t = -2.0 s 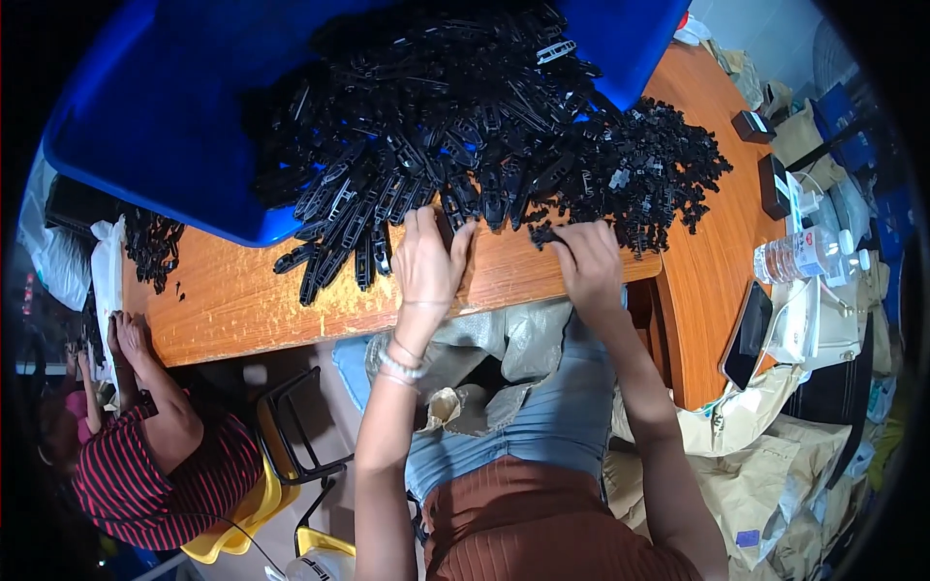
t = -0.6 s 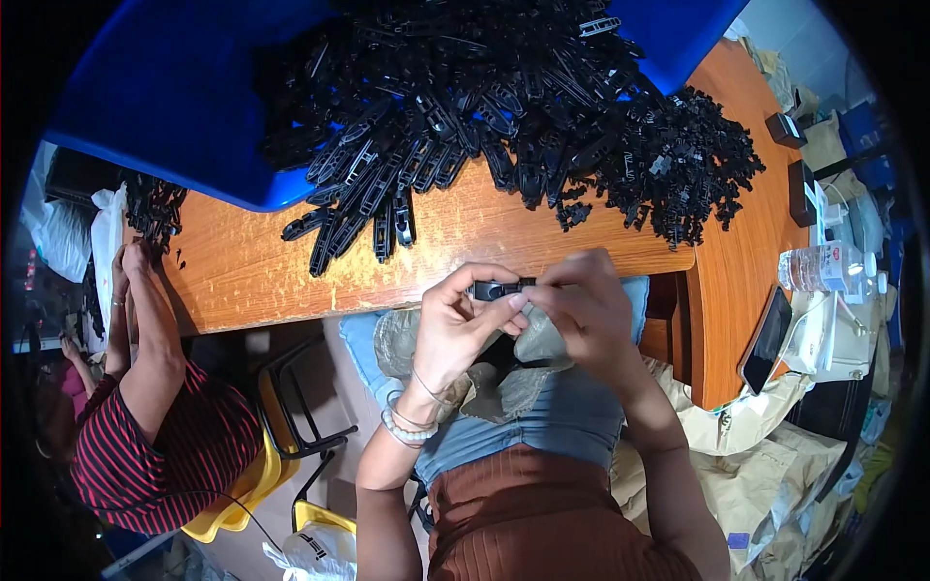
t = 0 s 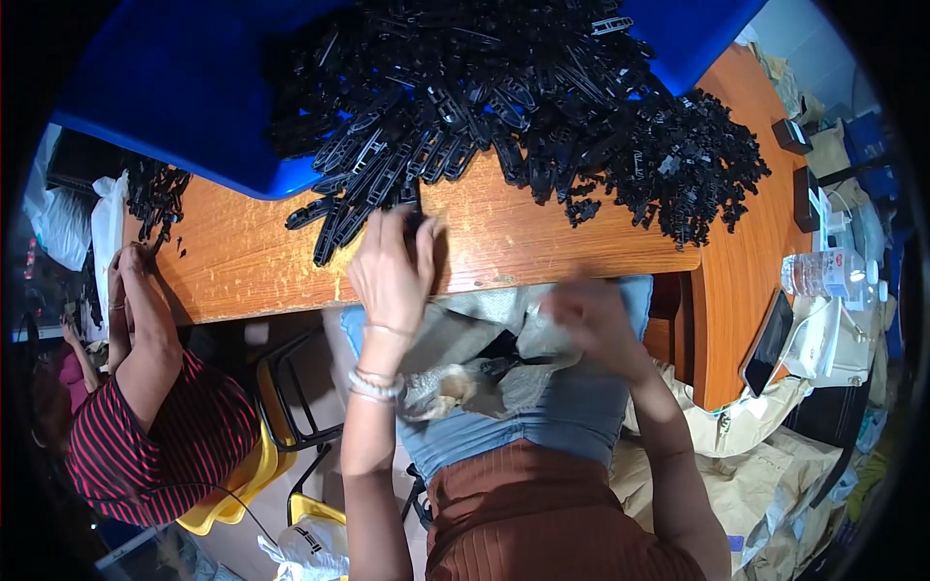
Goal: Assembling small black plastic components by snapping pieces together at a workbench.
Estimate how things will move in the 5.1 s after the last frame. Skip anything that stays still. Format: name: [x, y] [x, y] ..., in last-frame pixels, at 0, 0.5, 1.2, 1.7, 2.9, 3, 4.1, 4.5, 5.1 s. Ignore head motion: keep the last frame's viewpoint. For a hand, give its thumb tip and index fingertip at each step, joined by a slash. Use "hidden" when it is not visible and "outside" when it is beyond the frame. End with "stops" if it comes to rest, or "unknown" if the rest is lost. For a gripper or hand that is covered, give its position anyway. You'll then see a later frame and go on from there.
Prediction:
long black plastic housing: [413, 215] [462, 234] [502, 292] [518, 298] hidden hidden hidden hidden hidden
small black plastic clip: [583, 212] [577, 215] [523, 292] hidden hidden hidden hidden hidden hidden
long black plastic housing: hidden [464, 167] [464, 167] [464, 167] [470, 203] [479, 211] [523, 310] [517, 331] hidden
small black plastic clip: hidden hidden [578, 208] [578, 208] [569, 237] [566, 239] hidden hidden hidden
long black plastic housing: hidden [497, 219] [497, 219] [497, 219] [497, 219] [497, 219] [497, 219] [497, 219] [489, 237]
small black plastic clip: hidden hidden hidden hidden [564, 216] [564, 216] [564, 216] [564, 216] [563, 241]
left hand: [434, 225]/[417, 216] [462, 253]/[442, 239] [517, 307]/[513, 275] [517, 308]/[517, 288] [454, 196]/[465, 184] [468, 207]/[475, 191] [525, 320]/[527, 302] [506, 300]/[505, 289] [482, 248]/[475, 235]
right hand: [547, 312]/[539, 302] [600, 224]/[599, 213] [537, 297]/[530, 284] [537, 313]/[530, 286] [585, 236]/[574, 220] [584, 240]/[574, 223] [550, 324]/[542, 294] [543, 331]/[537, 312] [571, 227]/[569, 210]

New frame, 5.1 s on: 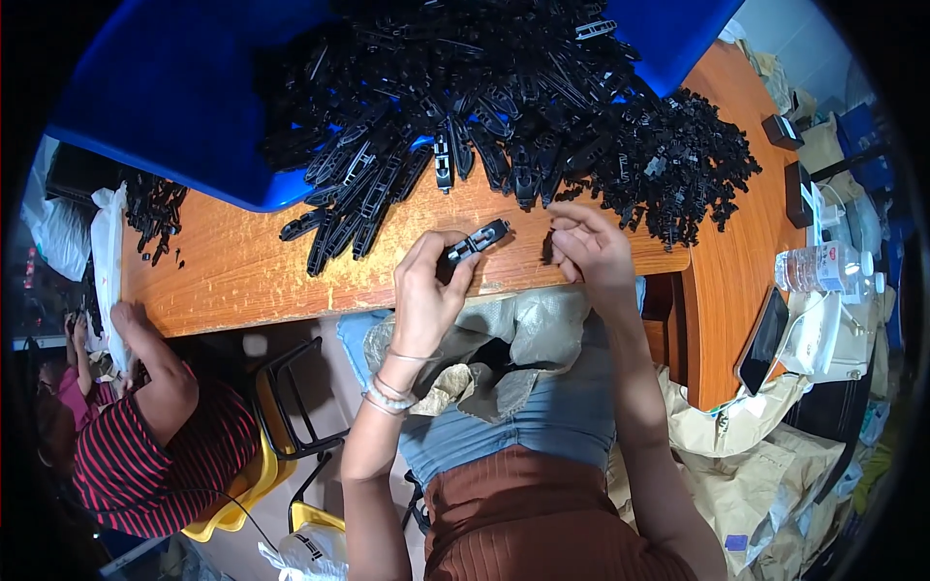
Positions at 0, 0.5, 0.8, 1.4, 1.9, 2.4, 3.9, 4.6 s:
long black plastic housing: [474, 244] [514, 304] [513, 303] [519, 308] hidden hidden hidden hidden
small black plastic clip: [549, 245] [532, 268] [520, 299] hidden hidden hidden hidden hidden
left hand: [470, 256]/[462, 242] [511, 303]/[508, 272] [521, 320]/[514, 283] [513, 318]/[517, 304] [431, 211]/[402, 154] [435, 210]/[426, 184] [468, 304]/[462, 294] [406, 258]/[394, 244]
right hand: [557, 232]/[555, 215] [549, 276]/[542, 261] [544, 295]/[537, 280] [543, 318]/[537, 289] [574, 205]/[569, 191] [564, 240]/[560, 223] [565, 320]/[559, 300] [585, 248]/[596, 231]

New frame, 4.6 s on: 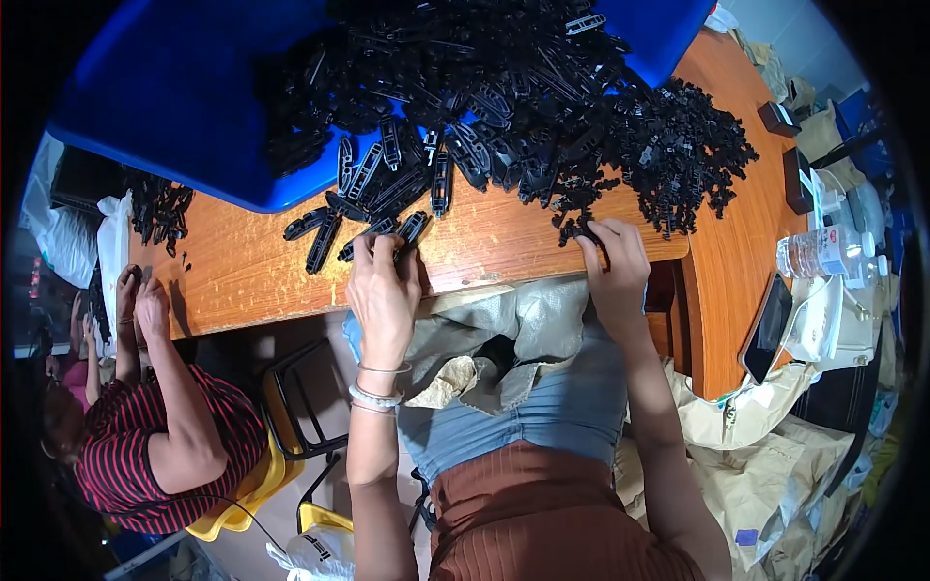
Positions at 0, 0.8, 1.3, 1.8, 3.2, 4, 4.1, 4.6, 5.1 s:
long black plastic housing: [407, 235] [506, 282] [511, 299] hidden hidden hidden hidden hidden hidden
small black plastic clip: [589, 232] [538, 268] hidden hidden hidden hidden hidden hidden hidden
long black plastic housing: [365, 241] [365, 241] [365, 241] [376, 233] [501, 290] [510, 302] [518, 317] hidden hidden
long black plastic housing: hidden hidden hidden hidden hidden hidden hidden [407, 190] [510, 273]
small black plastic clip: hidden hidden hidden hidden hidden hidden hidden [589, 216] [558, 242]
left hand: [407, 254]/[395, 239] [507, 294]/[496, 270] [511, 313]/[512, 293] [382, 251]/[374, 235] [509, 301]/[501, 279] [508, 312]/[509, 294] [497, 299]/[504, 290] [406, 213]/[391, 194] [511, 287]/[503, 262]
right hand: [584, 240]/[593, 222] [558, 272]/[552, 257] [539, 306]/[533, 283] [570, 259]/[569, 247] [538, 276]/[533, 273] [534, 310]/[526, 291] [540, 321]/[529, 306] [584, 205]/[588, 200] [571, 254]/[560, 239]

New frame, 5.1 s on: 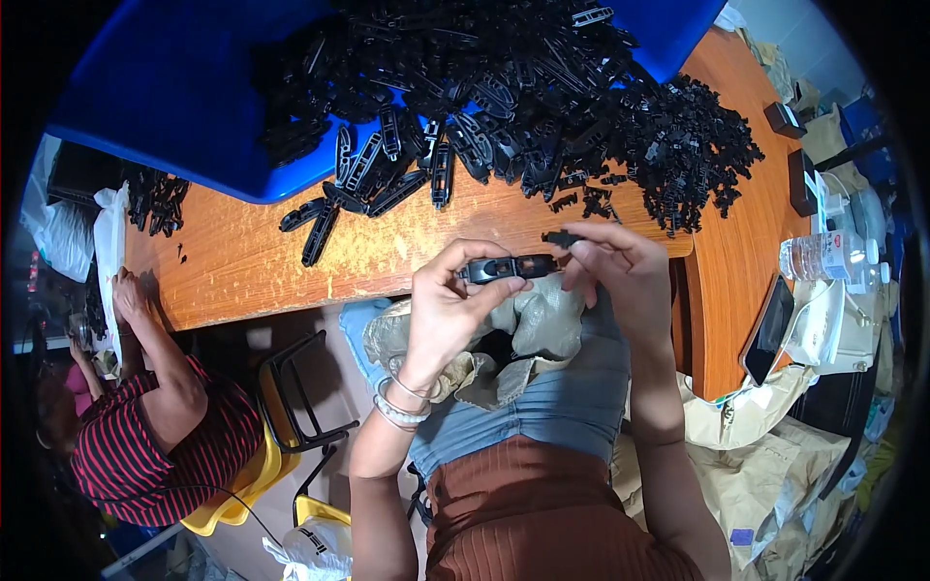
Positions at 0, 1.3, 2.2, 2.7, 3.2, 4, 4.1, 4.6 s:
long black plastic housing: [510, 269] [513, 295] hidden hidden hidden hidden hidden hidden
long black plastic housing: [442, 174] [442, 174] [437, 168] [512, 261] [534, 301] [525, 309] [516, 334] hidden
long black plastic housing: [397, 193] [397, 193] [397, 193] [397, 193] [397, 193] [397, 193] [397, 193] [414, 221]
left hand: [512, 283]/[503, 257] [515, 311]/[512, 287] [449, 194]/[442, 175] [503, 278]/[493, 251] [529, 310]/[522, 259] [515, 305]/[517, 295] [468, 259]/[463, 248] [418, 233]/[404, 215]
right hand: [573, 251]/[563, 234] [549, 302]/[546, 282] [585, 236]/[582, 220] [588, 252]/[580, 237] [555, 290]/[547, 277] [545, 321]/[534, 294] [544, 329]/[531, 311] [568, 233]/[557, 228]

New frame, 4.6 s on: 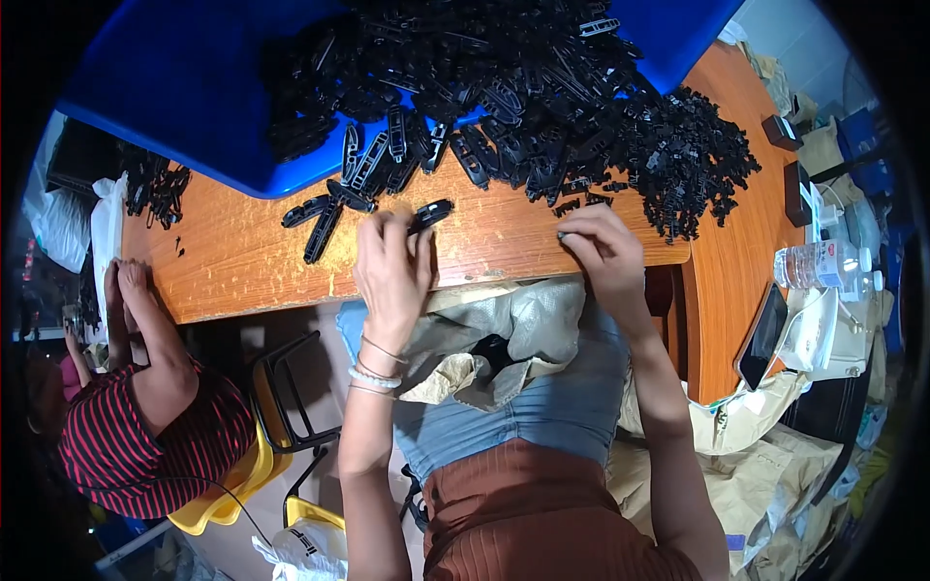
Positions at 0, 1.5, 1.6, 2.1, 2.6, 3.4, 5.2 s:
long black plastic housing: [424, 218] [526, 314] [522, 340] hidden hidden hidden hidden
long black plastic housing: [469, 161] [469, 161] [469, 161] [460, 177] [501, 261] [516, 287] hidden
small black plastic clip: hidden hidden hidden [556, 218] [528, 252] hidden hidden
left hand: [423, 232]/[411, 214] [514, 282]/[523, 280] [494, 224]/[496, 221] [480, 190]/[451, 185] [501, 274]/[496, 250] [514, 302]/[513, 287] [521, 279]/[520, 249]
right hand: [571, 238]/[560, 232] [554, 312]/[544, 288] [557, 312]/[545, 293] [567, 228]/[569, 219] [549, 261]/[542, 247] [538, 305]/[534, 273] [569, 259]/[565, 248]

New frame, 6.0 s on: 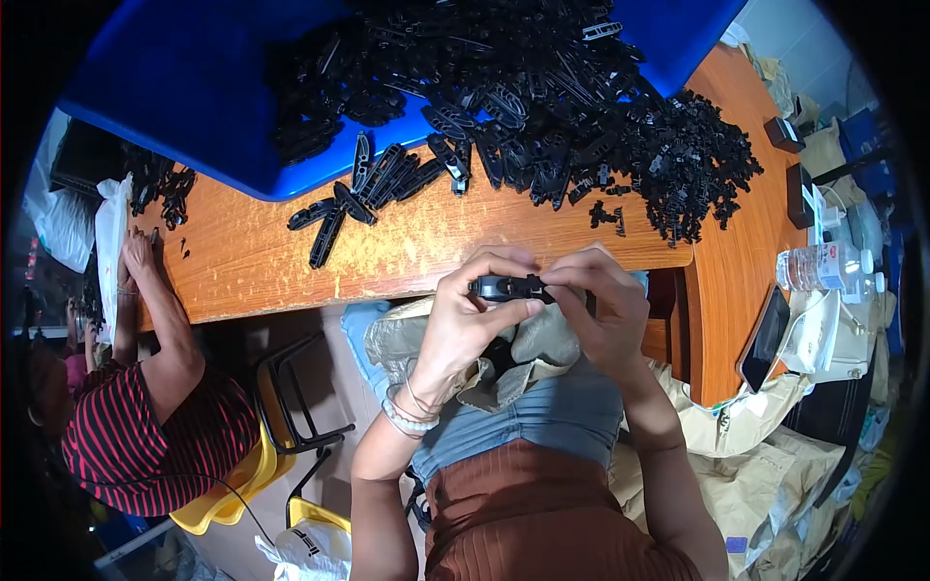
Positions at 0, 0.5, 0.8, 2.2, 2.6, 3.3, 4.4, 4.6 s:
long black plastic housing: [510, 289] [513, 289] [527, 313] hidden hidden hidden hidden hidden
long black plastic housing: hidden hidden hidden [510, 277] [532, 290] [530, 283] hidden hidden
long black plastic housing: hidden hidden hidden [430, 180] [430, 180] [430, 180] [497, 227] [528, 262]
small black plastic clip: hidden hidden hidden [590, 212] [590, 212] [590, 212] [582, 247] [578, 251]
left hand: [535, 305]/[529, 274] [515, 305]/[517, 283] [510, 288]/[517, 276] [526, 294]/[521, 268] [538, 308]/[522, 242] [534, 297]/[523, 276] [478, 243]/[466, 226] [516, 282]/[511, 250]
right hand: [552, 289]/[547, 276] [539, 302]/[534, 278] [546, 321]/[538, 297] [558, 280]/[553, 268] [558, 282]/[551, 269] [557, 295]/[553, 265] [590, 240]/[578, 225] [587, 254]/[574, 236]

